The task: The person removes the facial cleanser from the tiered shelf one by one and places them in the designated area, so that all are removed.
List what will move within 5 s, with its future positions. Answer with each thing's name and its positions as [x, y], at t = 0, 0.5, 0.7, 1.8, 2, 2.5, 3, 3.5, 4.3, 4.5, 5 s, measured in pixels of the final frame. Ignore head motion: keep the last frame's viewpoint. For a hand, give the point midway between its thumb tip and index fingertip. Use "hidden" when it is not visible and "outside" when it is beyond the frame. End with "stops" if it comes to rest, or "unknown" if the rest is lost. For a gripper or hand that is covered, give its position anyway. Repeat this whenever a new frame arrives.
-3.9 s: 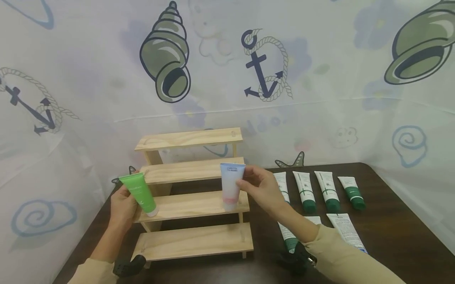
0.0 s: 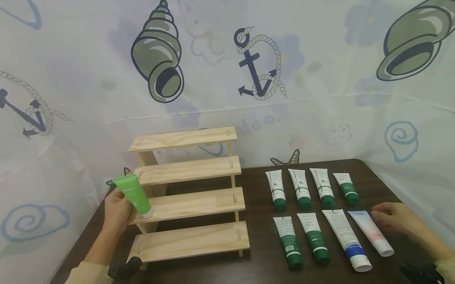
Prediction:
bright green cleanser tube: [134, 195] [134, 195] [134, 195] [134, 195] [134, 195] [134, 195] [134, 195] [135, 195] [138, 194] [141, 193] [161, 189]
right hand: [366, 210] [331, 176] [307, 169] [207, 169] [198, 171] [171, 177] [143, 180] [129, 183] [131, 186] [134, 186] [156, 180]

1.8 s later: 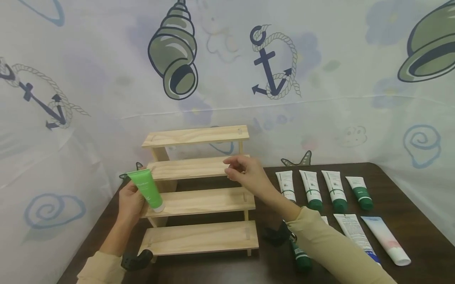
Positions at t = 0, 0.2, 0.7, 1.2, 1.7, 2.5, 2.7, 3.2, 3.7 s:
bright green cleanser tube: [147, 189] [147, 189] [147, 189] [147, 189] [148, 190] [151, 189] [153, 189] [173, 185] [209, 182]
right hand: [219, 166] [210, 168] [183, 173] [156, 175] [143, 178] [144, 181] [148, 181] [169, 176] [207, 173]

